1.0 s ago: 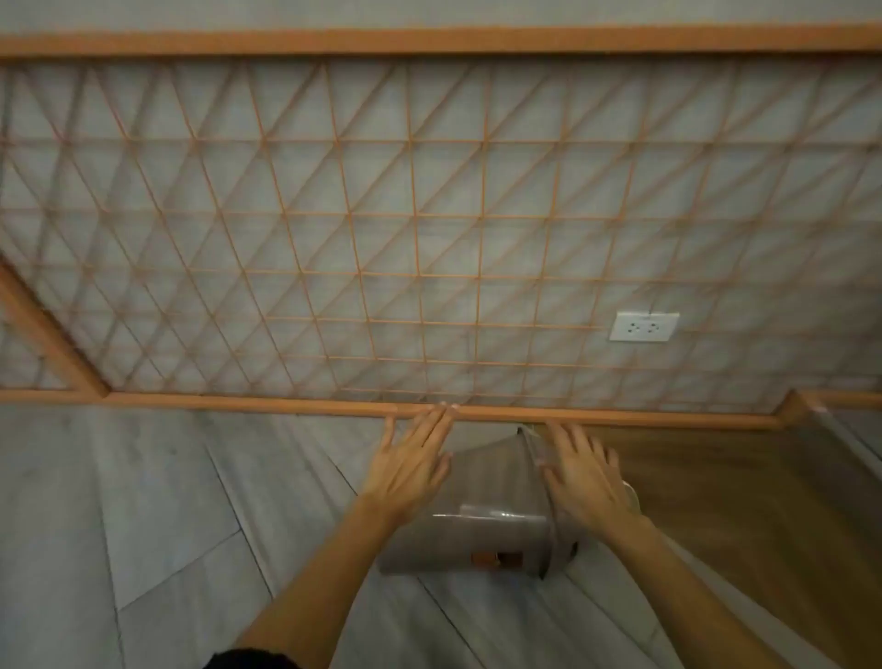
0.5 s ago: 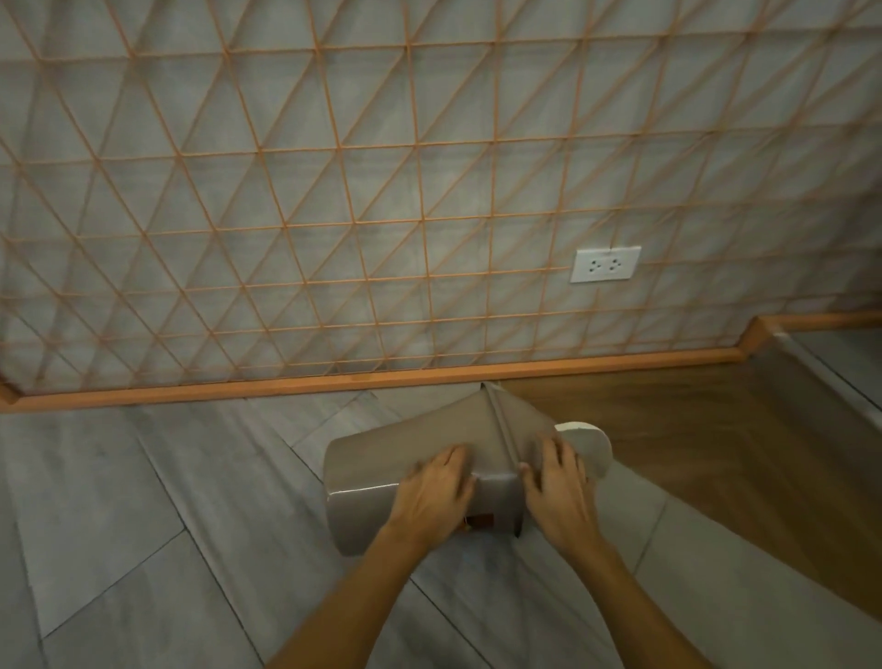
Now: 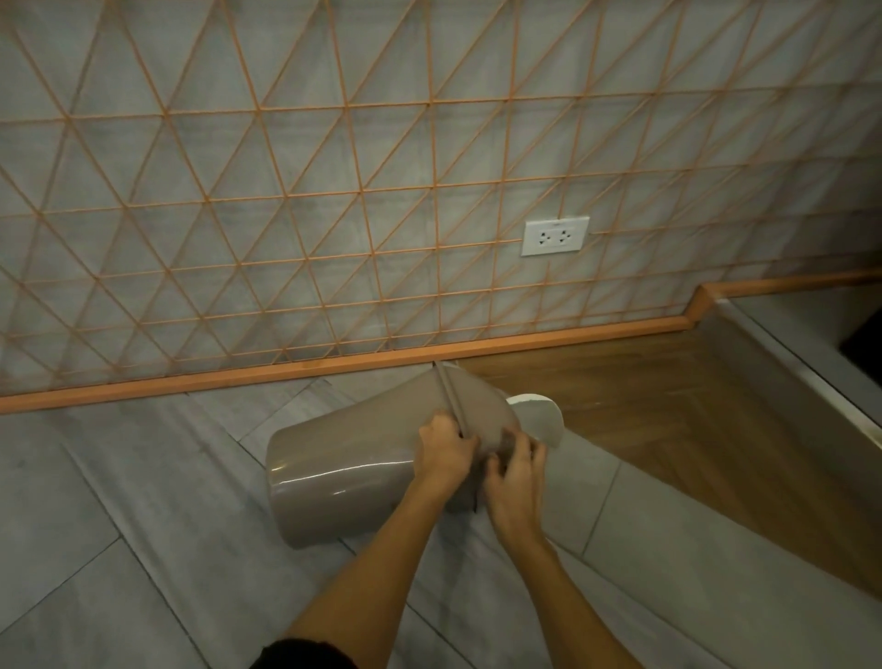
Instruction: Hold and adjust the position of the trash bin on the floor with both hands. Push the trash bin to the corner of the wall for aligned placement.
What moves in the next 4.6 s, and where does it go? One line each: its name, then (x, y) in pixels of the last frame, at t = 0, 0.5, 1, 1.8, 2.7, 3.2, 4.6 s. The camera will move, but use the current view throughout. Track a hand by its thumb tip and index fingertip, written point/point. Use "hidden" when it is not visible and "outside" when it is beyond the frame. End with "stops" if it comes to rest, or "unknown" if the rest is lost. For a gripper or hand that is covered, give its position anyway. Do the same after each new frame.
taupe trash bin with white swing lid: (400, 452) (405, 447) (393, 421) (363, 414) (332, 429) (327, 402) (349, 341)
left hand: (477, 433)/(460, 434) (460, 424)/(448, 423) (408, 383)/(399, 393) (294, 405)/(288, 413) (351, 443)/(285, 366) (346, 400)/(288, 323) (363, 347)/(318, 277)
right hand: (494, 456)/(506, 429) (510, 471)/(507, 479) (515, 440)/(508, 429) (437, 350)/(437, 363) (366, 451)/(379, 345) (368, 410)/(367, 313) (381, 350)/(384, 263)

